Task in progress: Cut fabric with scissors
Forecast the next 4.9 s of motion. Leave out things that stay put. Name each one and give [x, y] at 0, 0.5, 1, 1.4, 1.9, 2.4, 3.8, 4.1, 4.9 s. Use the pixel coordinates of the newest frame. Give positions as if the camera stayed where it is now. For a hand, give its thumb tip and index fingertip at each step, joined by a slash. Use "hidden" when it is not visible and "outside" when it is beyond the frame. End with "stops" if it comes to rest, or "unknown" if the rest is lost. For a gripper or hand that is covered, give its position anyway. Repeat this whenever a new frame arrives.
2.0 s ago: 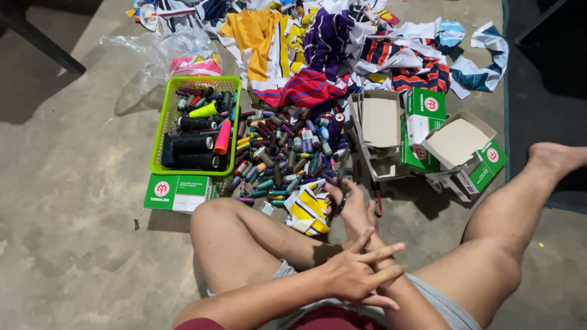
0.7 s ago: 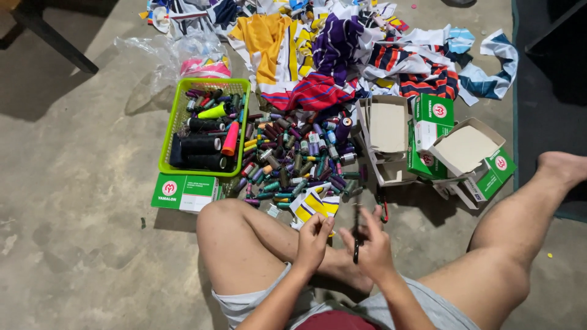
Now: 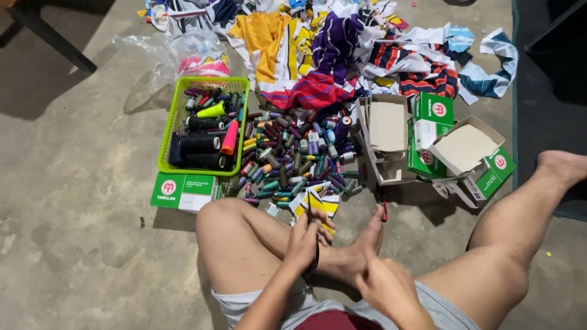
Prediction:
black scissors: [312, 234] [331, 259] [326, 248] [323, 238] [332, 236] [338, 244] [313, 249] [314, 241] [337, 238]
left hand: [317, 220]/[324, 217] [337, 260]/[341, 262] [333, 252]/[338, 252] [330, 242]/[336, 241] [350, 243]/[342, 206] [361, 263]/[354, 216] [324, 245]/[326, 236] [324, 234]/[331, 231] [348, 225]/[354, 225]
right hand: [361, 277]/[371, 231] [368, 264]/[358, 253] [355, 248]/[339, 247] [360, 257]/[368, 279] [315, 287]/[315, 280] [326, 311]/[312, 262] [370, 261]/[362, 262] [351, 274]/[353, 251] [336, 271]/[335, 240]

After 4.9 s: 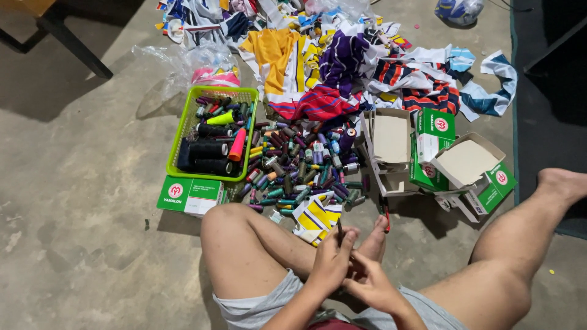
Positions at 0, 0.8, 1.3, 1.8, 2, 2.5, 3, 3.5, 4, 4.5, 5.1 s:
black scissors: [341, 246] [367, 237] [359, 235] [377, 230] [377, 221] [378, 241] [405, 211] [339, 249] [381, 209] [407, 198] [378, 202]
yellow fabric scrap with white and navy stripes: [316, 218] [316, 218] [323, 209] [342, 239] [343, 238] [340, 202] [349, 218] [340, 225] [363, 219] [344, 212] [344, 227]
left hand: [353, 231]/[359, 233] [340, 174]/[336, 189] [328, 233]/[327, 232] [337, 243]/[343, 256] [326, 226]/[341, 235] [325, 197]/[329, 191] [320, 214]/[312, 207] [337, 215]/[331, 214] [346, 242]/[346, 193] [318, 219]/[320, 190] [338, 238]/[337, 231]
right hand: [339, 279]/[339, 248] [353, 249]/[361, 234] [349, 243]/[349, 242] [360, 247]/[363, 234] [357, 248]/[362, 230] [356, 263]/[364, 239] [369, 230]/[385, 213] [332, 270]/[339, 243] [350, 241]/[359, 223] [377, 226]/[384, 205] [359, 231]/[365, 211]

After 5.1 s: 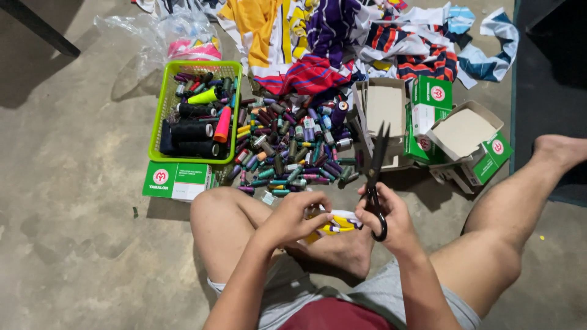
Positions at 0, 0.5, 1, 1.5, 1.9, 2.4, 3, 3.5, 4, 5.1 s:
black scissors: [374, 181] [430, 176] [440, 178] [425, 190] [385, 192] [425, 176] [421, 160] [419, 162] [409, 164] [364, 265]
yellow fabric scrap with white and navy stripes: [336, 224] [354, 206] [367, 225] [345, 199] [345, 206] [369, 207] [373, 197] [367, 210] [361, 219] [329, 182]
left hand: [333, 221]/[332, 213] [312, 177]/[316, 177] [346, 236]/[358, 221] [323, 178]/[330, 180] [348, 173]/[352, 168] [351, 195]/[352, 197] [344, 214]/[352, 195] [347, 238]/[355, 224] [344, 248]/[356, 231] [335, 199]/[329, 159]
right hand: [355, 212]/[360, 191] [395, 206]/[405, 184] [403, 204]/[413, 183] [396, 213]/[406, 196] [360, 226]/[369, 203] [398, 200]/[404, 187] [401, 180]/[405, 171] [400, 175]/[402, 171] [391, 174]/[393, 172] [371, 303]/[350, 261]

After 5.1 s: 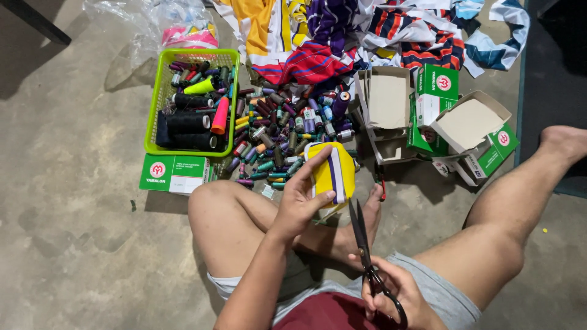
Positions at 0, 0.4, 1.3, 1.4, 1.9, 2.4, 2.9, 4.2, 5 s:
yellow fabric scrap with white and navy stripes: [330, 174] [336, 182] [347, 187] [350, 188] [350, 192] [352, 194] [353, 195] [333, 179] [335, 184]
left hand: [336, 193]/[329, 151] [338, 202]/[336, 159] [350, 208]/[349, 176] [349, 209]/[350, 176] [347, 213]/[351, 179] [346, 216]/[353, 181] [346, 220]/[352, 181] [337, 206]/[334, 163] [339, 211]/[335, 162]
right hand: [373, 298]/[351, 255] [371, 298]/[352, 254] [351, 289]/[354, 242] [351, 289]/[357, 241] [346, 286]/[355, 244] [343, 283]/[358, 244] [342, 280]/[359, 246] [349, 287]/[350, 249] [348, 288]/[351, 249]

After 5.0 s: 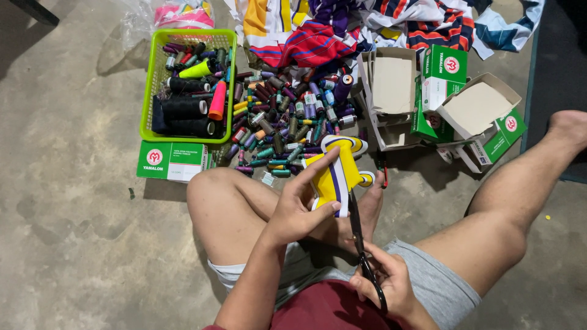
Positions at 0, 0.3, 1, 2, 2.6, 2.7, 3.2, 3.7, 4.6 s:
yellow fabric scrap with white and navy stripes: [338, 174] [340, 179] [340, 180] [340, 176] [332, 173] [331, 171] [338, 177] [341, 180] [343, 185]
left hand: [342, 203]/[337, 152] [344, 206]/[342, 156] [344, 209]/[345, 160] [343, 197]/[346, 163] [341, 199]/[340, 154] [339, 199]/[338, 153] [343, 203]/[342, 152] [344, 210]/[345, 158] [347, 216]/[351, 164]

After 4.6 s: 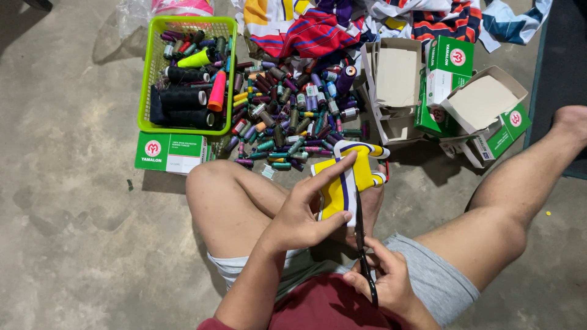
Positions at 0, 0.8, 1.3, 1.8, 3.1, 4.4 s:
yellow fabric scrap with white and navy stripes: [347, 180] [343, 174] [341, 169] [350, 176] [351, 181] [338, 166]
left hand: [350, 212]/[355, 158] [345, 194]/[348, 154] [344, 198]/[344, 148] [347, 208]/[356, 153] [343, 215]/[357, 158] [336, 187]/[345, 150]

